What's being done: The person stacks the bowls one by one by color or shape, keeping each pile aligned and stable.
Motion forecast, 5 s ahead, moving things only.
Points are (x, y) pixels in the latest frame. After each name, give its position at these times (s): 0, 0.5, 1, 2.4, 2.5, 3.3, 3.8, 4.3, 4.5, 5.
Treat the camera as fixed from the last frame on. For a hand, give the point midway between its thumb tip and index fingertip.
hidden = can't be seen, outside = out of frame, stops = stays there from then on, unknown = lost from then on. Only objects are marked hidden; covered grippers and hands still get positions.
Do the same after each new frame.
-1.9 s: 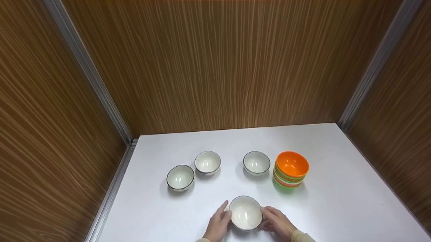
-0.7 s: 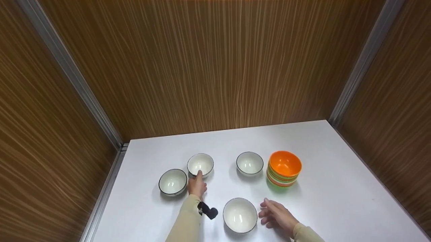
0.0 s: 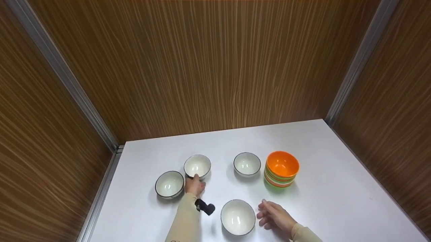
white ceramic bowl: (197, 167) (198, 168) (208, 171) (235, 192) (235, 195) (237, 214) stops
left hand: (198, 172) (199, 175) (208, 178) (229, 193) (229, 198) (234, 216) stops
right hand: (264, 202) (262, 196) (257, 185) (252, 181) (252, 183) (255, 202) (257, 212) (254, 213) stops

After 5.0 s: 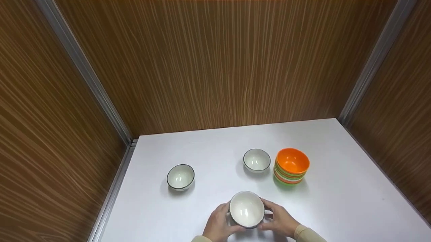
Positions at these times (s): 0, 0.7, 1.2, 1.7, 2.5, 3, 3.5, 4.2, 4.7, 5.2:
dark-rimmed pale bowl: (257, 161) (257, 161) (257, 161) (257, 161) (257, 160) (253, 162) (234, 174) (226, 181) stops
left hand: (243, 211) (243, 211) (241, 211) (231, 200) (221, 199) (220, 198) (220, 191) (224, 194) (232, 209) (239, 215)
right hand: (261, 209) (261, 209) (262, 210) (271, 198) (260, 171) (258, 172) (247, 179) (242, 182) (263, 193) (263, 209)

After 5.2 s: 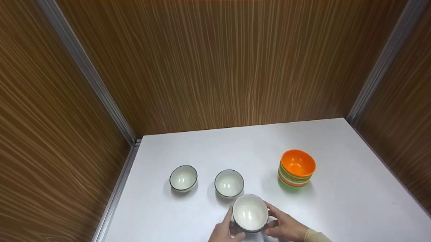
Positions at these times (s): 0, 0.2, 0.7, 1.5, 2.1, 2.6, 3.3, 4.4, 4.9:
white ceramic bowl: (250, 218) (253, 217) (260, 205) (262, 185) (261, 178) stops
white ceramic bowl: (251, 212) (253, 211) (261, 198) (263, 178) (261, 171) stops
dark-rimmed pale bowl: (229, 184) (229, 184) (229, 184) (229, 184) (229, 184) (229, 184) (229, 184) (230, 190) (233, 201)
left hand: (243, 218) (245, 216) (254, 203) (258, 185) (260, 185) (260, 187) (246, 198) (221, 190) (224, 202)
right hand: (267, 213) (269, 212) (276, 203) (273, 183) (270, 176) (268, 176) (267, 190) (248, 190) (251, 199)

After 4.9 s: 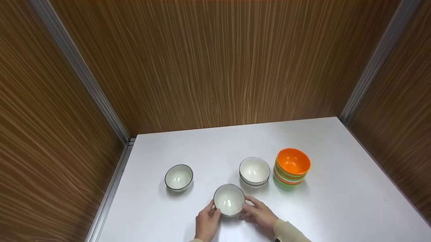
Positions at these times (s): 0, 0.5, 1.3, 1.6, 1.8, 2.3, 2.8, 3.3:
left hand: (220, 201) (221, 206) (184, 190) (179, 184) (178, 184) (177, 184) (184, 185) unknown
right hand: (247, 198) (248, 200) (258, 198) (259, 198) (260, 198) (259, 198) (258, 194) unknown

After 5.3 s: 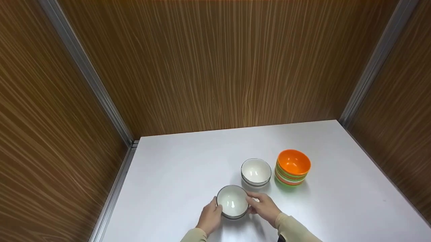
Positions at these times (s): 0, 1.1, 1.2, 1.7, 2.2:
dark-rimmed pale bowl: (233, 208) (232, 208) (232, 207) (223, 199) hidden
dark-rimmed pale bowl: (233, 201) (232, 201) (232, 200) (223, 192) hidden
left hand: (222, 198) (229, 204) (229, 203) (222, 194) unknown
right hand: (248, 193) (248, 203) (247, 203) (238, 194) unknown

